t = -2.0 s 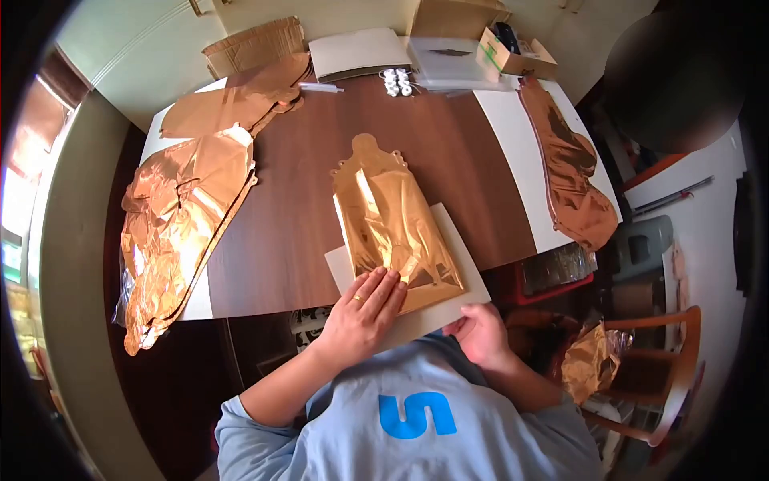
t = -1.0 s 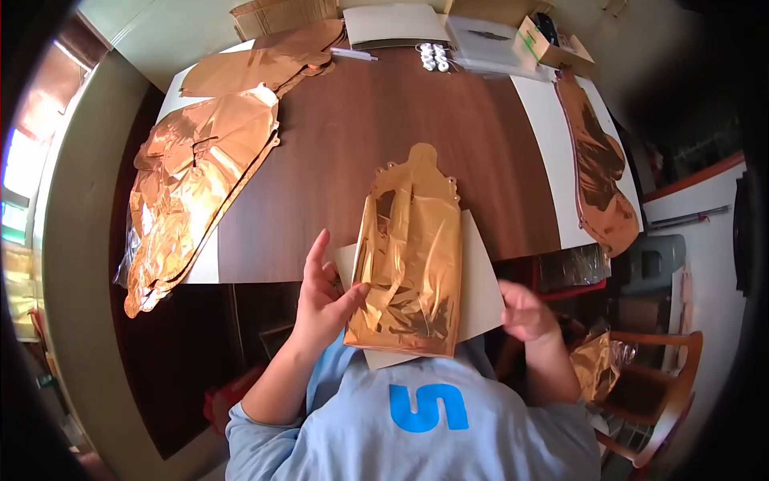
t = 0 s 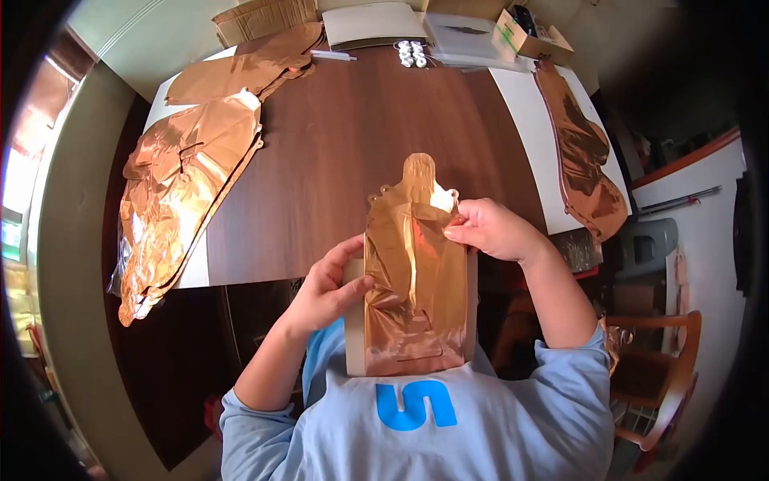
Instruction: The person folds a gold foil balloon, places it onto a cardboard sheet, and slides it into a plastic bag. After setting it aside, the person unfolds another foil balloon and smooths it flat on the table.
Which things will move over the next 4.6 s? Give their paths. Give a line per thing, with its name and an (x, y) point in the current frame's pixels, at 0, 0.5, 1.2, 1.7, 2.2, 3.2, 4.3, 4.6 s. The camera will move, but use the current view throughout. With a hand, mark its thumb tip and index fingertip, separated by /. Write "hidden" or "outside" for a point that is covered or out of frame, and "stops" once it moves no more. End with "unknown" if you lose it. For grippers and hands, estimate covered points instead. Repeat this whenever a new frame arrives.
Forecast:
gold foil balloon: (416, 277) (407, 281) (411, 303) (409, 288) (417, 255) (416, 245) (416, 211) (416, 210)
cardboard sheet: (411, 307) (408, 308) (411, 324) (413, 296) (418, 260) (421, 251) (416, 215) (416, 215)
left hand: (371, 280)/(370, 234) (354, 284)/(344, 230) (355, 297)/(361, 282) (348, 233)/(345, 255) (407, 230)/(402, 195) (393, 205)/(388, 177) (396, 271)/(396, 210) (397, 272)/(399, 210)
right hand: (445, 234)/(445, 233) (452, 261)/(452, 213) (460, 299)/(459, 281) (448, 236)/(454, 238) (457, 204)/(475, 171) (469, 275)/(475, 250) (464, 222)/(460, 226) (462, 216)/(457, 216)

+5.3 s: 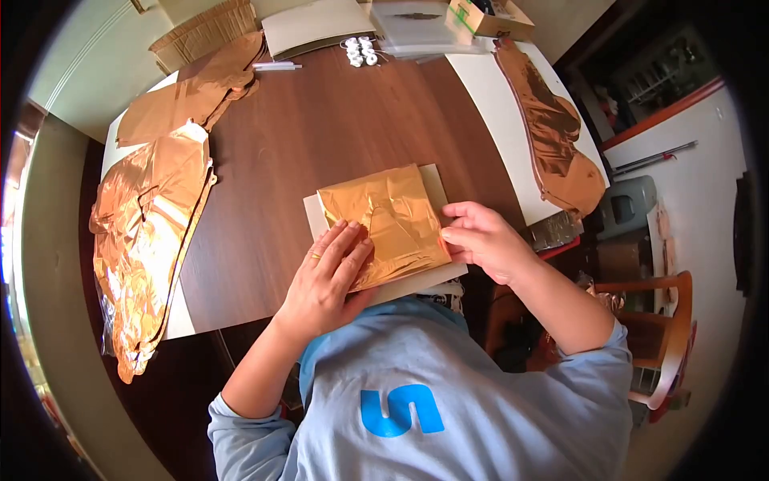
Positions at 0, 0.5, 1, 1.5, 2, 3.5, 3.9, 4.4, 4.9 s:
gold foil balloon: (384, 225) (383, 225) (380, 219) (374, 215) (373, 214) (375, 216) (375, 218) (381, 213) (392, 210)
right hand: (441, 228)/(440, 216) (443, 242)/(436, 249) (440, 229)/(432, 234) (436, 239)/(425, 236) (435, 233)/(421, 239) (439, 231)/(436, 255) (427, 234)/(426, 247) (437, 213)/(444, 227) (446, 218)/(451, 234)

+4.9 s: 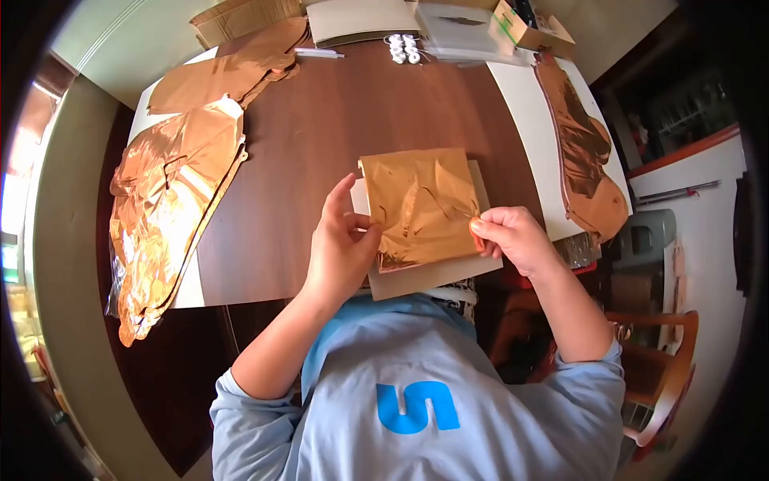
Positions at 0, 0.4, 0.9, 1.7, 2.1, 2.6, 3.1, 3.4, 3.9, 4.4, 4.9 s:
gold foil balloon: (421, 208) (421, 206) (420, 203) (415, 201) (411, 200) (415, 203) (412, 197) (411, 195) (412, 197) (415, 204) (418, 213)
left hand: (375, 229)/(347, 181) (380, 233)/(364, 178) (376, 232)/(370, 189) (382, 254)/(401, 231) (368, 231)/(374, 213) (450, 228)/(463, 185) (375, 246)/(395, 199) (392, 291)/(413, 237) (369, 305)/(391, 256) unknown
right hand: (473, 223)/(475, 240) (472, 228)/(477, 217) (469, 229)/(476, 203) (402, 306)/(399, 250) (405, 306)/(399, 251) (404, 305)/(400, 253) (405, 305)/(398, 250) (407, 305)/(398, 251) (409, 304)/(398, 250) (506, 263)/(511, 264) (473, 280)/(465, 281)

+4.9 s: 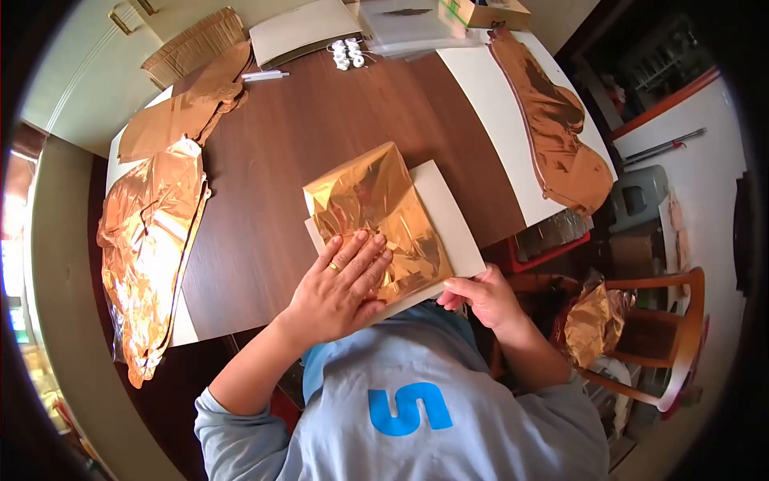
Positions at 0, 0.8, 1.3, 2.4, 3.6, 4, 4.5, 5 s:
gold foil balloon: (379, 222) (382, 217) (379, 218) (371, 301) (382, 317) (407, 296) (393, 309) (374, 288)
cardboard sheet: (395, 242) (398, 245) (398, 245) (393, 320) (391, 319) (414, 305) (400, 316) (384, 294)
left hand: (382, 305)/(386, 253) (383, 295)/(389, 243) (383, 296)/(388, 245) (346, 288)/(344, 264) (339, 277)/(338, 279) (339, 262)/(352, 256) (342, 305)/(357, 304) (320, 314)/(311, 298)
right hand: (449, 281)/(441, 282) (452, 235)/(436, 241) (435, 244)/(424, 230) (440, 330)/(439, 320) (441, 328)/(438, 315) (466, 311)/(468, 300) (447, 320)/(446, 311) (424, 298)/(417, 282)

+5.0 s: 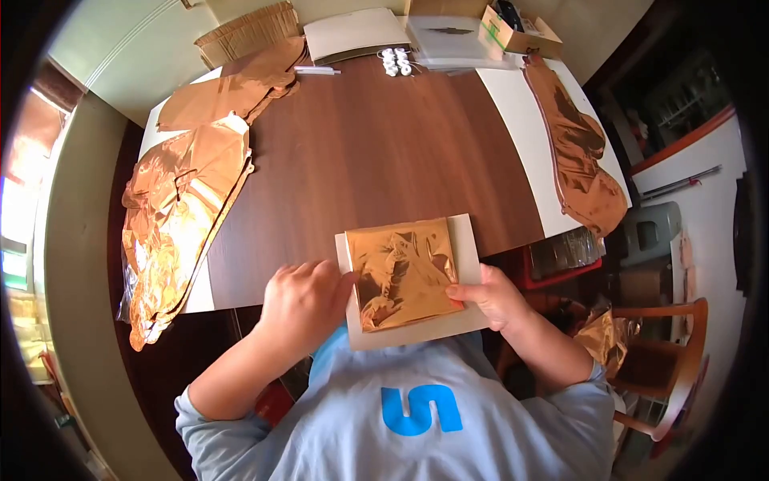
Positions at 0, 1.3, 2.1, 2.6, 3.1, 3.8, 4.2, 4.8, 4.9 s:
gold foil balloon: (404, 273) (405, 242) (402, 235) (396, 234) (392, 235) (385, 236) (386, 237) (379, 236) (378, 236)
cardboard sheet: (411, 283) (416, 248) (412, 241) (400, 244) stops
left hand: (350, 291)/(343, 275) (386, 188)/(386, 186) (386, 233)/(384, 197) (385, 256)/(380, 197) (382, 255)/(377, 198) (368, 258)/(358, 199) (352, 259)/(339, 198) (365, 267)/(336, 210) (370, 261)/(337, 202)
right hand: (448, 289)/(442, 275) (452, 252)/(450, 243) (442, 247)/(439, 239) (426, 228)/(435, 188) (392, 228)/(419, 177) (378, 243)/(387, 187) stops

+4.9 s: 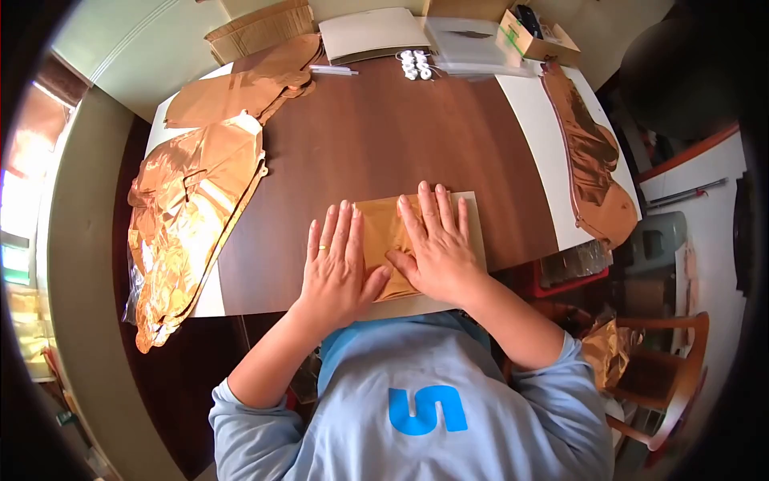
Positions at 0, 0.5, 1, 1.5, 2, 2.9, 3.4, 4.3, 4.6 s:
gold foil balloon: (396, 247) (412, 243) (411, 243) (408, 243) (396, 257) (418, 239) (419, 238) (419, 234) (422, 218)
cardboard sheet: (415, 255) (415, 255) (506, 275) (413, 205) (412, 233) stops
small white ribbon roll: (425, 73) (425, 73) (425, 73) (425, 73) (425, 73) (425, 73) (425, 73) (445, 120) (492, 260)
left hand: (388, 272)/(356, 212) (427, 254)/(398, 200) (425, 260)/(396, 201) (422, 267)/(391, 206) (411, 265)/(374, 212) (400, 285)/(402, 250) (397, 278)/(404, 262) (392, 276)/(399, 256) (382, 255)/(389, 233)
right hand: (392, 253)/(406, 196) (488, 281)/(489, 288) (563, 283)/(553, 279) (478, 225)/(486, 220) (411, 231)/(398, 198) (419, 213)/(408, 177) (397, 243)/(373, 205) (449, 124)/(455, 123) (500, 258)/(509, 252)

